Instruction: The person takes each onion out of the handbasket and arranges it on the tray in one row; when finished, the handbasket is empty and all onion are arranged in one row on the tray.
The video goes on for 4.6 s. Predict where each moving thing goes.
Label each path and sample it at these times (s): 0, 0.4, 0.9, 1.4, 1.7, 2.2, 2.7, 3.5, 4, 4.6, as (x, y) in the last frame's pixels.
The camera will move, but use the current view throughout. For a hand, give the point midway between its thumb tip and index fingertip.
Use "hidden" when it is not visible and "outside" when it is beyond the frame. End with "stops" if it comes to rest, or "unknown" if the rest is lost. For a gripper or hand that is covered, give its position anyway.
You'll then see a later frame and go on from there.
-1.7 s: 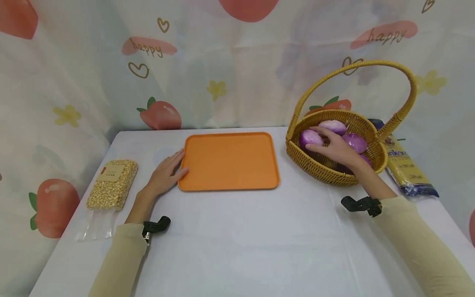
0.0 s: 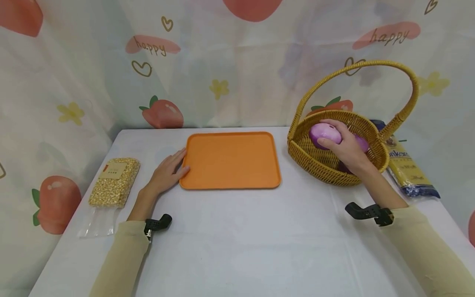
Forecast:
purple and white onion: (325, 135) (326, 136) (323, 138) (318, 139) (316, 139) (308, 140) (293, 140) (273, 136) (260, 135) (243, 132)
right hand: (328, 130) (328, 130) (325, 132) (320, 133) (317, 134) (308, 135) (295, 135) (273, 132) (260, 131) (245, 129)

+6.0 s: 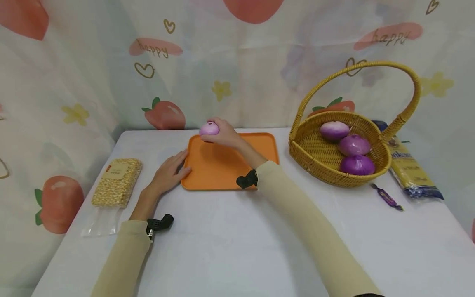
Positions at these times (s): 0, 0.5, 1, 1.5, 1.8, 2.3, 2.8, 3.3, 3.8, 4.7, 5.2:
purple and white onion: (210, 131) (200, 133) (199, 132) (201, 133) (205, 135) (205, 136) (209, 136) (212, 138) (217, 139) stops
right hand: (214, 129) (204, 130) (204, 129) (206, 132) (210, 132) (210, 134) (214, 134) (218, 135) (221, 127) (270, 165) (298, 176)

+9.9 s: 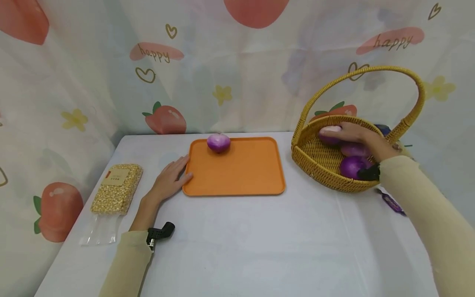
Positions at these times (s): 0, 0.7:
purple and white onion: (332, 135) (336, 124)
right hand: (332, 132) (337, 119)

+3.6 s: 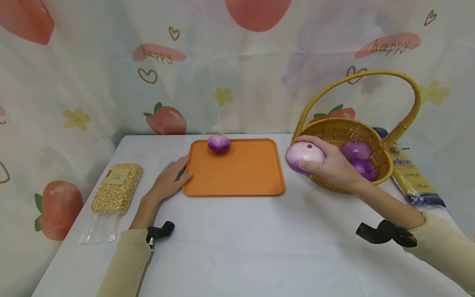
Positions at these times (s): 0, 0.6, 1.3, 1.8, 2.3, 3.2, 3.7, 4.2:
purple and white onion: (305, 158) (283, 167) (251, 168) (231, 162) (224, 159) (217, 165) stops
right hand: (304, 151) (283, 163) (252, 164) (232, 157) (226, 154) (223, 161) (224, 157) (222, 161)

